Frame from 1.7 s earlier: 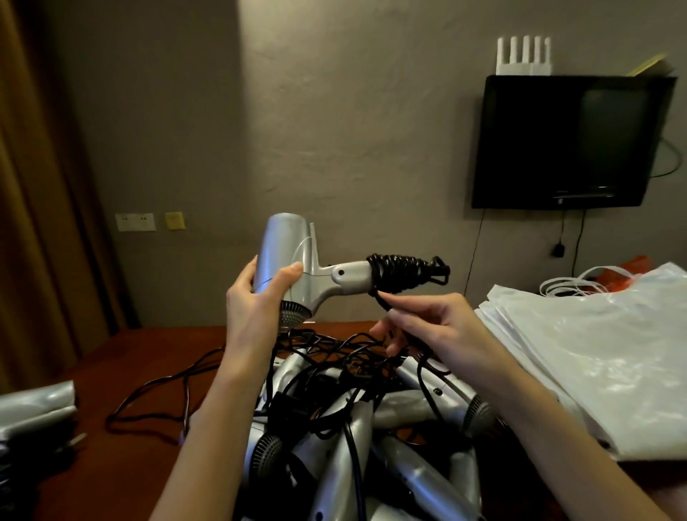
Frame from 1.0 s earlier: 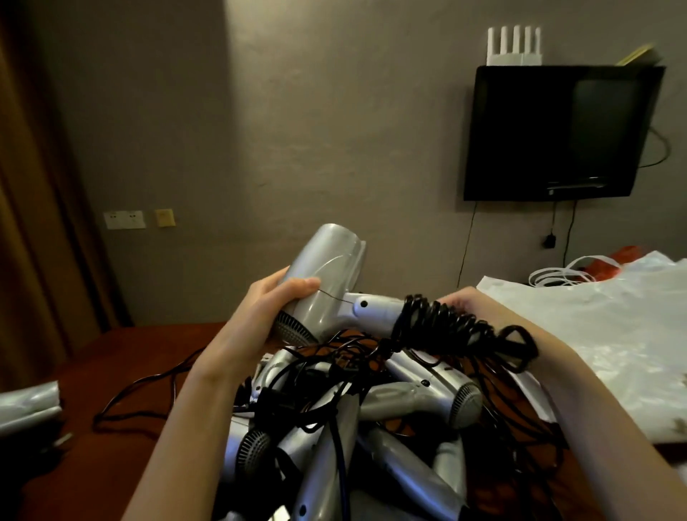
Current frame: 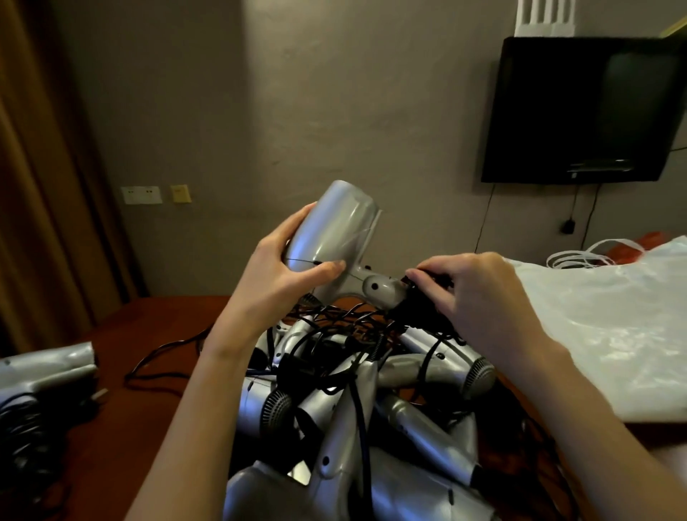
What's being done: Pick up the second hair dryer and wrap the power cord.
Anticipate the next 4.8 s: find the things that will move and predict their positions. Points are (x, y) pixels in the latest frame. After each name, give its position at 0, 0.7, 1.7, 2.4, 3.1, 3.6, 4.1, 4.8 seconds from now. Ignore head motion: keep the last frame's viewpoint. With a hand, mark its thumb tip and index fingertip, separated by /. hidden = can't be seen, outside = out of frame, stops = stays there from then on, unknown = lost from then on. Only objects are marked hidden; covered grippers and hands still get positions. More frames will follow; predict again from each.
silver hair dryer with black cord: (348, 271) (360, 285) (328, 260) (356, 251) (382, 290) (347, 260) (348, 253) (386, 296)
left hand: (349, 267)/(329, 199) (352, 280)/(342, 213) (317, 250)/(286, 188) (329, 238)/(338, 249) (384, 280)/(361, 231) (340, 246)/(301, 201) (331, 233)/(327, 235) (368, 275)/(376, 267)
right hand: (407, 268)/(410, 277) (424, 290)/(440, 313) (414, 307)/(393, 311) (411, 293)/(441, 330) (434, 284)/(426, 303) (402, 275)/(382, 277) (394, 291)/(400, 323) (435, 325)/(447, 325)

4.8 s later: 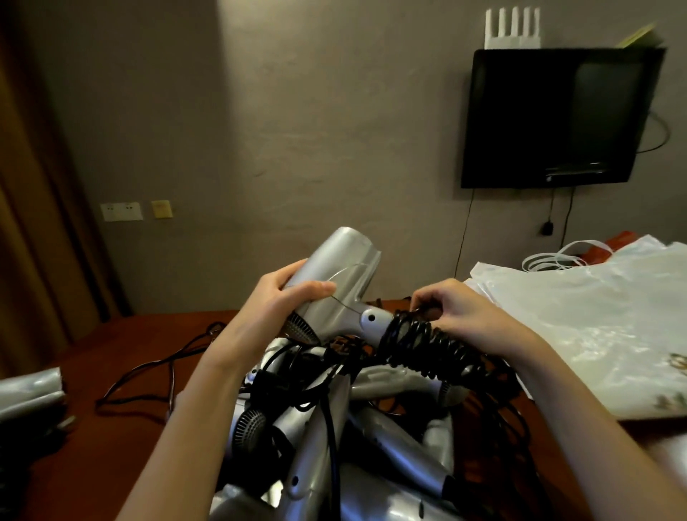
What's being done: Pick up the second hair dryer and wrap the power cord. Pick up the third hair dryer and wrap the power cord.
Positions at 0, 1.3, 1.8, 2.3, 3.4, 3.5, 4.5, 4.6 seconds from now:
silver hair dryer with black cord: (354, 308) (306, 272) (299, 267) (220, 275) outside outside outside outside
silver hair dryer with black cord: (307, 473) (307, 473) (307, 473) (307, 473) (307, 473) (307, 473) (293, 492) (290, 491)
left hand: (332, 288)/(343, 279) (293, 254)/(277, 235) (276, 253)/(275, 246) (162, 293)/(166, 291) outside outside (331, 452)/(305, 447) (330, 452)/(304, 437)
right hand: (406, 335)/(417, 334) (355, 284)/(347, 269) (344, 295)/(331, 295) (211, 318)/(231, 277) outside outside (356, 398)/(319, 388) (366, 372)/(335, 364)

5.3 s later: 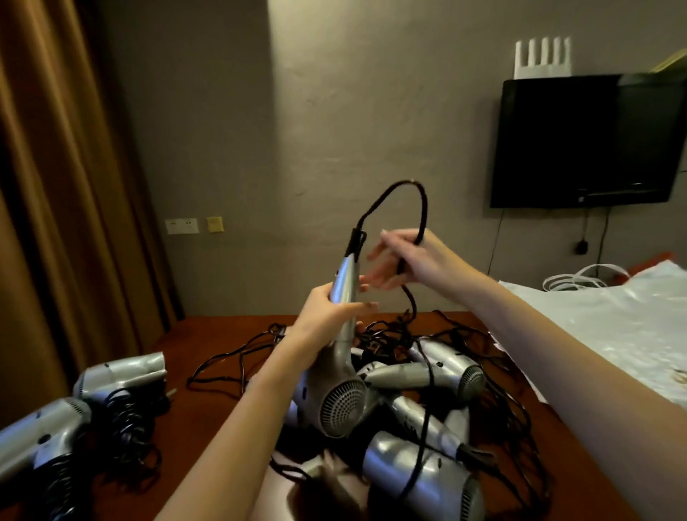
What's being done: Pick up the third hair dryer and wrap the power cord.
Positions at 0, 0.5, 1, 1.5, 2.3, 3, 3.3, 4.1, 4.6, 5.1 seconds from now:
silver hair dryer with black cord: (337, 349) (332, 346) (287, 331) (335, 323) (271, 350) (318, 327) (333, 319) (324, 322) (337, 306) (349, 300)
left hand: (378, 306)/(372, 285) (376, 304)/(375, 275) (327, 290)/(324, 283) (385, 288)/(376, 264) (315, 310)/(316, 306) (377, 319)/(381, 308) (395, 328)/(387, 290) (303, 316)/(308, 318) (317, 313)/(312, 300) (326, 290)/(342, 297)
right hand: (382, 231)/(370, 259) (385, 219)/(391, 229) (409, 349)/(399, 335) (399, 226)/(404, 244) (374, 356)/(363, 354) (441, 254)/(436, 258) (394, 324)/(413, 328) (426, 296)/(417, 292) (446, 277)/(423, 246) (412, 289)/(386, 316)

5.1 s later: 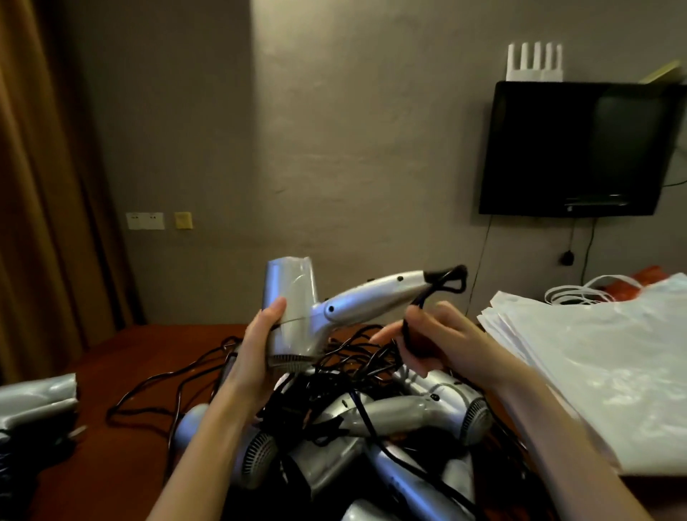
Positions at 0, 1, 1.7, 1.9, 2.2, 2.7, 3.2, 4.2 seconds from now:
silver hair dryer with black cord: (320, 315) (329, 352) (313, 340) (304, 332) (304, 332) (325, 364) (325, 353) (332, 366)
left hand: (290, 300)/(313, 309) (302, 329)/(311, 332) (283, 318)/(294, 329) (275, 315)/(294, 329) (271, 318)/(300, 331) (297, 338)/(312, 346) (294, 332)/(303, 335) (300, 343)/(310, 344)
right hand: (406, 303)/(369, 339) (411, 335)/(409, 349) (417, 332)/(384, 314) (411, 326)/(385, 297) (398, 344)/(379, 328) (408, 359)/(432, 372) (422, 311)/(419, 335) (426, 375)/(440, 384)

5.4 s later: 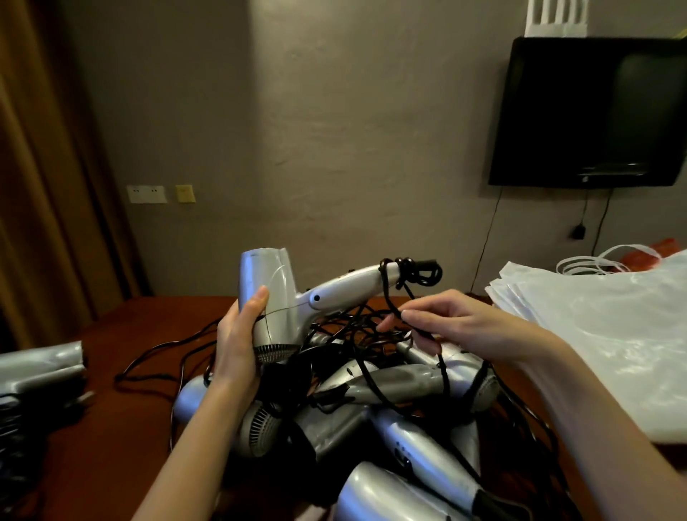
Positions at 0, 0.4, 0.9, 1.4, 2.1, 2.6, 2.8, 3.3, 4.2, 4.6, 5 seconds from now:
silver hair dryer with black cord: (303, 305) (303, 305) (333, 334) (331, 333) (310, 316) (302, 311) (296, 308) (290, 305) (328, 336) (321, 325) (294, 308)
left hand: (268, 290)/(280, 294) (271, 289)/(296, 299) (297, 315)/(305, 305) (300, 312)/(306, 293) (273, 301)/(282, 298) (265, 299)/(274, 298) (261, 294)/(269, 298) (249, 293)/(277, 290) (289, 317)/(297, 307) (285, 309)/(292, 299) (251, 291)/(267, 293)
right hand: (399, 309)/(377, 329) (408, 310)/(441, 341) (431, 332)/(447, 338) (433, 331)/(422, 348) (408, 317)/(403, 304) (396, 307)/(407, 311) (397, 309)/(390, 323) (382, 325)/(382, 324) (441, 284)/(434, 254) (411, 261)/(402, 275) (431, 261)/(412, 296)

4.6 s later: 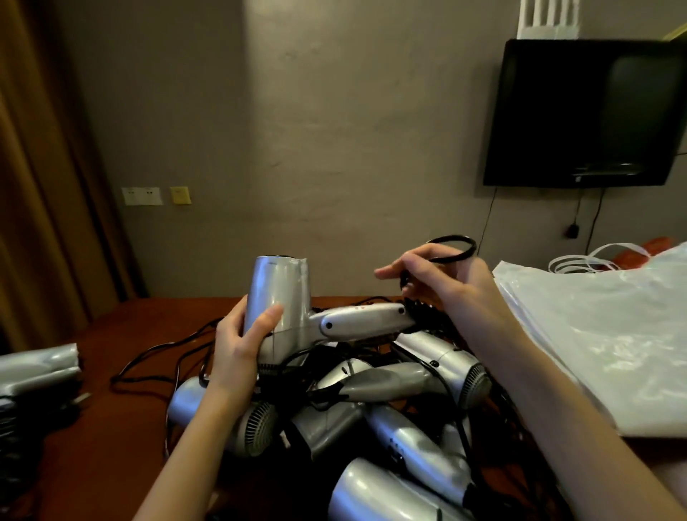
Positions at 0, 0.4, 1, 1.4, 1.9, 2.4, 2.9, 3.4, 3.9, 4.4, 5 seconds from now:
silver hair dryer with black cord: (315, 324) (287, 308) (306, 317) (312, 324) (311, 324) (291, 309) (312, 333) (301, 316) (289, 309) (319, 332) (316, 326)
left hand: (278, 309)/(286, 300) (245, 291)/(262, 294) (273, 305)/(279, 296) (277, 307)/(284, 299) (271, 304)/(284, 300) (253, 296)/(273, 297) (278, 313)/(288, 306) (262, 301)/(274, 303) (249, 297)/(274, 298) (281, 317)/(289, 302) (279, 315)/(284, 295)
right hand: (401, 260)/(393, 274) (420, 260)/(402, 295) (432, 244)/(442, 241) (443, 285)/(437, 243) (415, 281)/(394, 290) (412, 299)/(404, 332) (404, 323)/(416, 339) (415, 305)/(392, 314) (382, 322)/(410, 359) (420, 332)/(439, 342) (430, 296)/(425, 312)

